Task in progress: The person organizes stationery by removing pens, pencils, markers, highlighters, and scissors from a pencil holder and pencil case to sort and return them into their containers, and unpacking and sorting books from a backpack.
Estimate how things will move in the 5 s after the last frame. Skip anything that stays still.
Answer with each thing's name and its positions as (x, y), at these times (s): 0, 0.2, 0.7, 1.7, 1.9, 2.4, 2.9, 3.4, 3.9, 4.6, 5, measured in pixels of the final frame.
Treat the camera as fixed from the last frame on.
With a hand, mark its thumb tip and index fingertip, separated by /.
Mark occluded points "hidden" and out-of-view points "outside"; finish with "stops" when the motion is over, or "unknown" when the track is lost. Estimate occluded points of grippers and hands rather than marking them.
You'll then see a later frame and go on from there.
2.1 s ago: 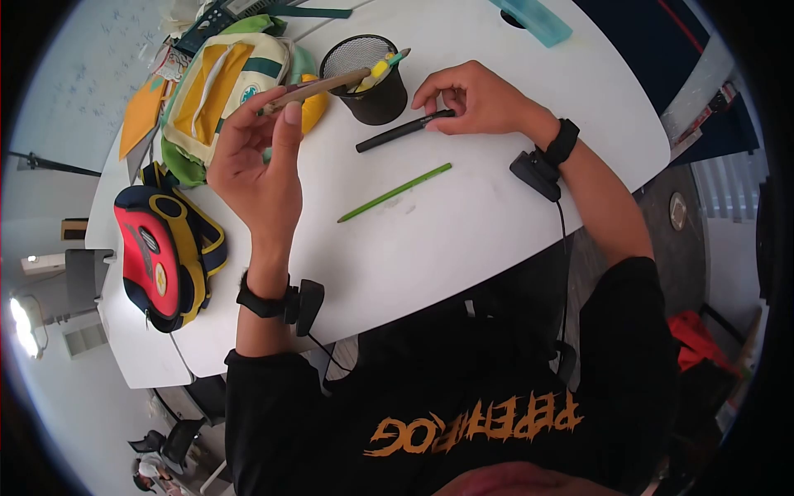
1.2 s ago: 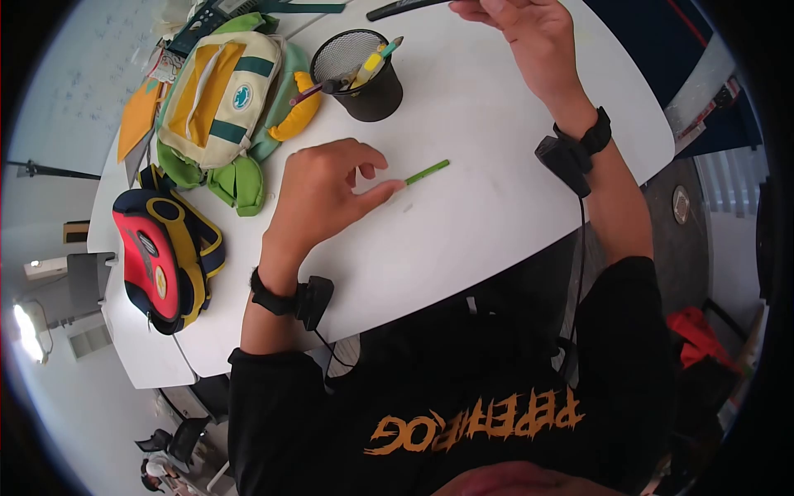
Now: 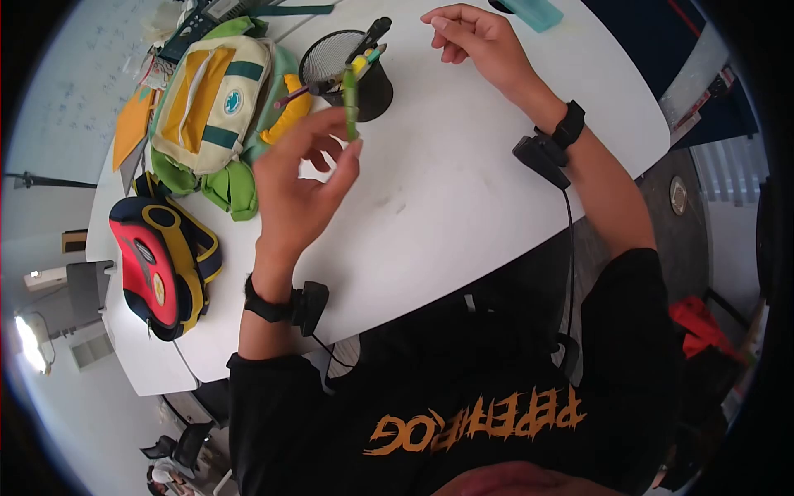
black mesh pen holder: (349, 74) (349, 74) (349, 74) (349, 74) (349, 74) (345, 78) (358, 72) (383, 70) (399, 63) (446, 16) (470, 0)
green pencil: (351, 103) (270, 159) (262, 118) (304, 83) stops
left hand: (354, 149)/(345, 121) (301, 135)/(280, 118) (271, 112)/(251, 92) (322, 118)/(313, 104) (332, 122)/(317, 103) (336, 126)/(323, 106) (349, 137)/(337, 107) (366, 150)/(356, 107) stops
right hand: (436, 23)/(425, 27) (435, 26)/(424, 33) (427, 39)/(420, 41) (420, 59)/(420, 59) (419, 75)/(441, 78) (423, 62)/(459, 69) (418, 88)/(405, 42) (413, 109)/(409, 52) (417, 101)/(420, 42) (441, 41)/(466, 2) (460, 26)/outside

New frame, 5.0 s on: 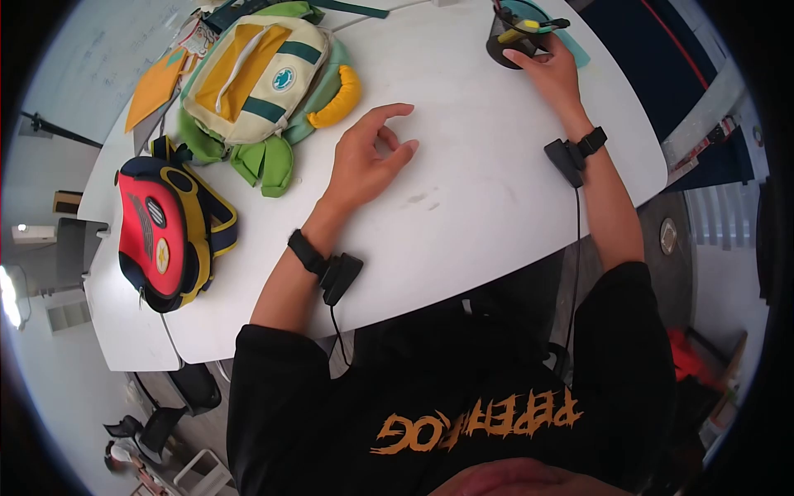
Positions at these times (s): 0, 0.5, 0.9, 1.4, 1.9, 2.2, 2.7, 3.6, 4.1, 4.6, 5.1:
black mesh pen holder: (516, 35) (542, 31) (566, 34) (548, 31) (525, 32) (510, 32) (482, 58) (454, 101) (474, 103) (493, 64) (522, 26)
green pencil: (399, 73) (399, 73) (399, 73) (399, 73) (399, 73) (399, 73) (399, 73) (399, 73) (422, 144) (423, 119) (420, 115)
black marker: (548, 26) (548, 26) (548, 26) (548, 26) (548, 26) (548, 26) (548, 26) (548, 26) (431, 151) stops
yellow highlighter: (522, 29) (522, 29) (522, 29) (522, 29) (522, 29) (522, 29) (522, 29) (522, 29) (522, 29) (437, 126) (440, 120)
magenta pencil: (403, 80) (403, 80) (403, 80) (403, 80) (403, 80) (403, 80) (403, 80) (403, 80) (403, 80) (429, 113) (432, 107)
left hand: (413, 148)/(411, 113) (411, 149)/(409, 117) (410, 150)/(408, 120) (409, 149)/(409, 119) (410, 148)/(410, 119) (410, 148)/(408, 119) (393, 125)/(382, 103) (415, 155)/(399, 102) (408, 158)/(405, 111) (402, 155)/(401, 119) (401, 152)/(399, 117)
right hand: (504, 55)/(527, 33) (532, 44)/(551, 33) (553, 41)/(575, 35) (536, 41)/(565, 32) (511, 49)/(550, 26) (503, 57)/(533, 19) (495, 77)/(495, 33) (470, 123)/(457, 64) (484, 96)/(472, 51) (512, 44)/(505, 27) (527, 35)/(516, 26)

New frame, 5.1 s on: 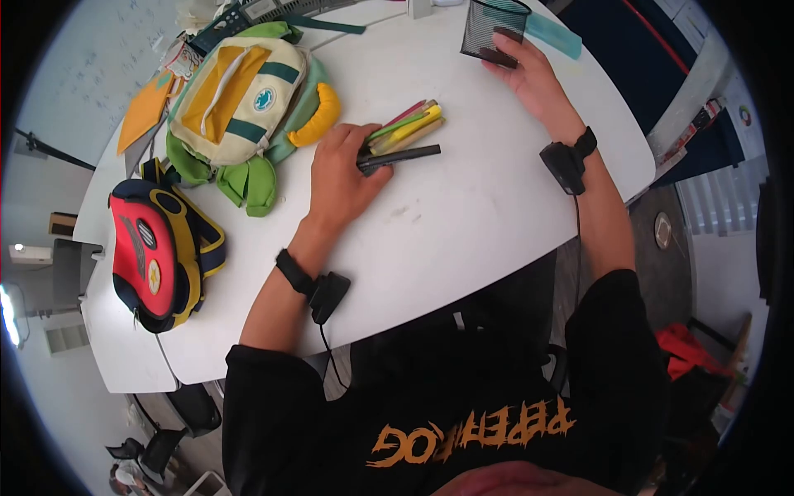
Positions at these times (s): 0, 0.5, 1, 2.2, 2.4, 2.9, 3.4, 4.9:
black mesh pen holder: (495, 30) (479, 46) (447, 60) stops
green pencil: (395, 126) (397, 126) (404, 123) (382, 120) (383, 120) (394, 118) (367, 106) (367, 106)
black marker: (399, 156) (402, 156) (402, 156) (385, 129) (387, 130) (377, 127) (381, 130) (388, 158)
short wooden pencil: hidden hidden (440, 154) (417, 144) (416, 143) (426, 145) (433, 147) (480, 22)
yellow highlighter: (409, 128) (414, 127) (418, 129) (414, 124) (412, 127) (416, 138) (414, 141) (417, 83)
teal pencil: hidden hidden (426, 133) (400, 102) (403, 103) (400, 124) (396, 129) (396, 129)
left hand: (381, 166)/(377, 131) (384, 165)/(378, 132) (388, 164)/(377, 133) (378, 147)/(366, 132) (378, 147)/(367, 133) (374, 144)/(365, 132) (372, 142)/(361, 128) (380, 162)/(366, 147)
right hand: (501, 38)/(490, 31) (470, 71)/(490, 35) (455, 90)/(469, 45) (446, 149)/(446, 125) (445, 156)/(439, 124) (451, 145)/(442, 122) (455, 137)/(446, 122) (497, 40)/(493, 26)

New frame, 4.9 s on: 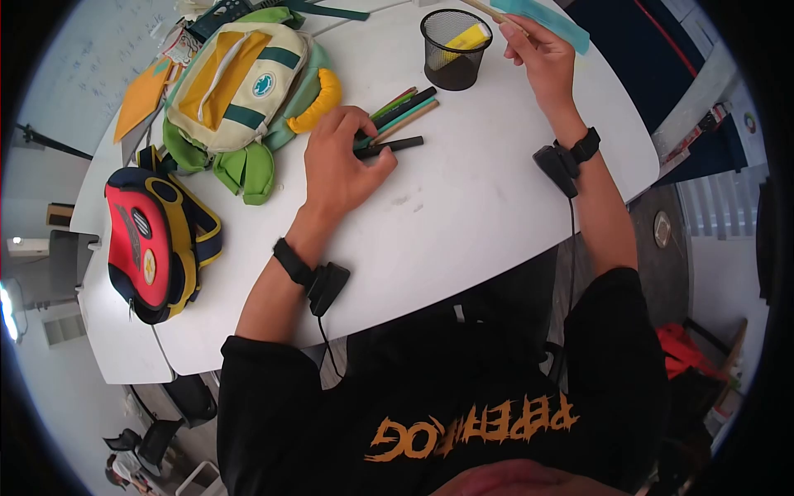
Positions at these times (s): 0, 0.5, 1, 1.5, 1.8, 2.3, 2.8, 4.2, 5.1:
black mesh pen holder: (454, 50) (454, 50) (434, 58) (413, 77) stops
black marker: (390, 146) (391, 136) (370, 107) (357, 94) (393, 114) (388, 146) (389, 129) (364, 85) (444, 68)
long wooden pencil: (407, 122) (407, 122) (407, 122) (407, 122) (407, 122) (407, 122) (423, 156) (421, 151) (483, 34)
short wooden pencil: (489, 11) (465, 44) (412, 66) stops
left hand: (382, 150)/(368, 134) (386, 144)/(375, 133) (368, 119)/(357, 114) (354, 114)/(342, 105) (359, 120)/(355, 107) (370, 146)/(389, 125) (382, 133)/(374, 116) (349, 102)/(323, 65) (377, 135)/(371, 116)
right hand: (505, 30)/(501, 16) (497, 35)/(490, 19) (458, 88)/(454, 46) (456, 107)/(439, 66) (458, 107)/(440, 67) (456, 110)/(440, 72) (457, 147)/(455, 129) (453, 137)/(450, 130) (538, 30)/(521, 30)

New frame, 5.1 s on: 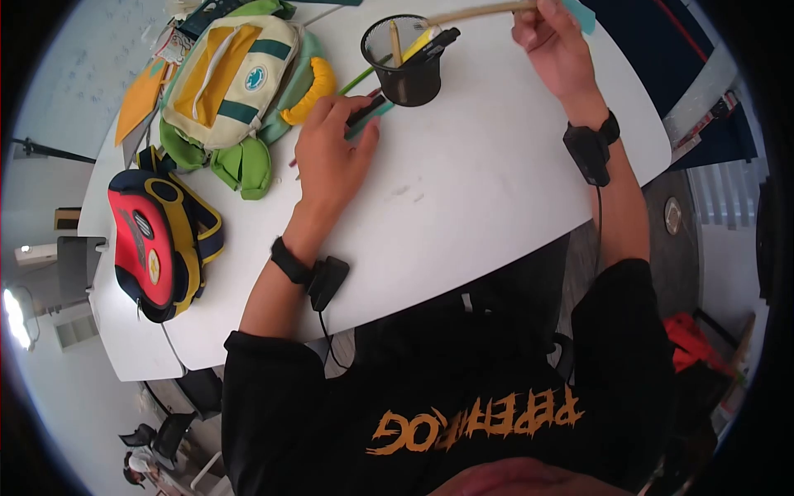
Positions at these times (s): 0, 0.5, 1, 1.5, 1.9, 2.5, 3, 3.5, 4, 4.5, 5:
black marker: (365, 112) (368, 121) (378, 127) (400, 133) (342, 102) (337, 109) (340, 81) (352, 82) (383, 82) stops
long wooden pencil: (478, 11) (429, 24) (423, 30) stops
teal pencil: (371, 117) (371, 117) (395, 121) (426, 127) (464, 43) (438, 31) (456, 33) (428, 66) stops
magenta pencil: (352, 110) (352, 110) (352, 110) (352, 110) (352, 110) (352, 110) (352, 110) (352, 110) (352, 110) (353, 113) (315, 89)
left hand: (373, 123)/(366, 104) (374, 129)/(369, 112) (384, 137)/(382, 118) (402, 142)/(404, 125) (350, 107)/(340, 88) (346, 109)/(334, 91) (332, 109)/(319, 96) (333, 114)/(315, 97) (408, 133)/(376, 55) (344, 120)/(340, 104) (314, 85)/(296, 71)
right hand: (540, 6)/(521, 8) (489, 21)/outside (456, 62)/(457, 62) (443, 133)/(432, 118) (538, 24)/(532, 24) (489, 28)/(482, 7) (478, 35)/(473, 11) (484, 24)/(469, 4) (490, 19)/(470, 5) (486, 21)/(467, 13) (466, 36)/(444, 31)

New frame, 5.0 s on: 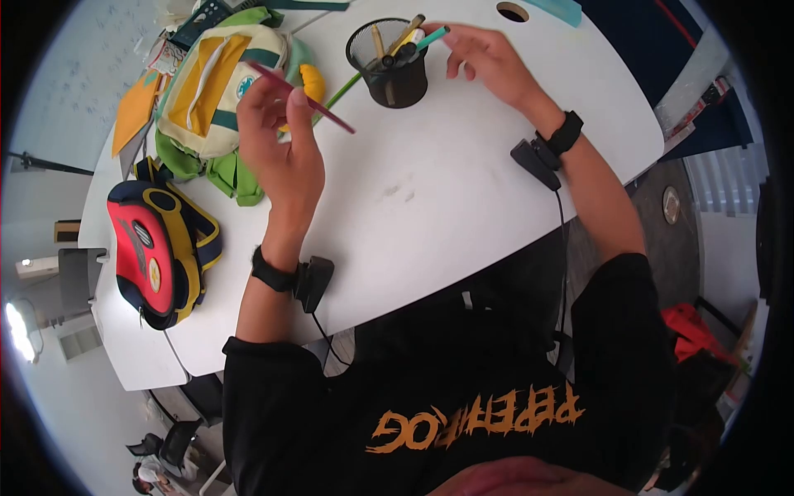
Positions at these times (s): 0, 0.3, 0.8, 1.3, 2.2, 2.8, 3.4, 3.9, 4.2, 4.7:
black mesh pen holder: (390, 63) (379, 77) (374, 83) (374, 83) (374, 83) (374, 83) (374, 83) (388, 72) (410, 54) (448, 0)
green pencil: (345, 89) (345, 89) (345, 89) (345, 89) (307, 70) (275, 108) (357, 90) stops
magenta pencil: (300, 97) (276, 93) (336, 84) (347, 90) stops
left hand: (300, 92)/(282, 80) (276, 104)/(250, 93) (329, 97)/(316, 83) (343, 101)/(337, 73) (326, 112)/(318, 106) (319, 97)/(310, 84) (325, 95)/(306, 61) (364, 119)/(344, 74) (406, 158)/(404, 102) (394, 147)/(395, 115)
right hand: (446, 36)/(426, 32) (435, 53)/(412, 55) (431, 62)/(408, 58) (431, 64)/(406, 58) (429, 68)/(409, 63) (426, 70)/(408, 65) (424, 73)/(408, 64) (422, 89)/(413, 60) (424, 91)/(425, 42) (465, 27)/(476, 11)

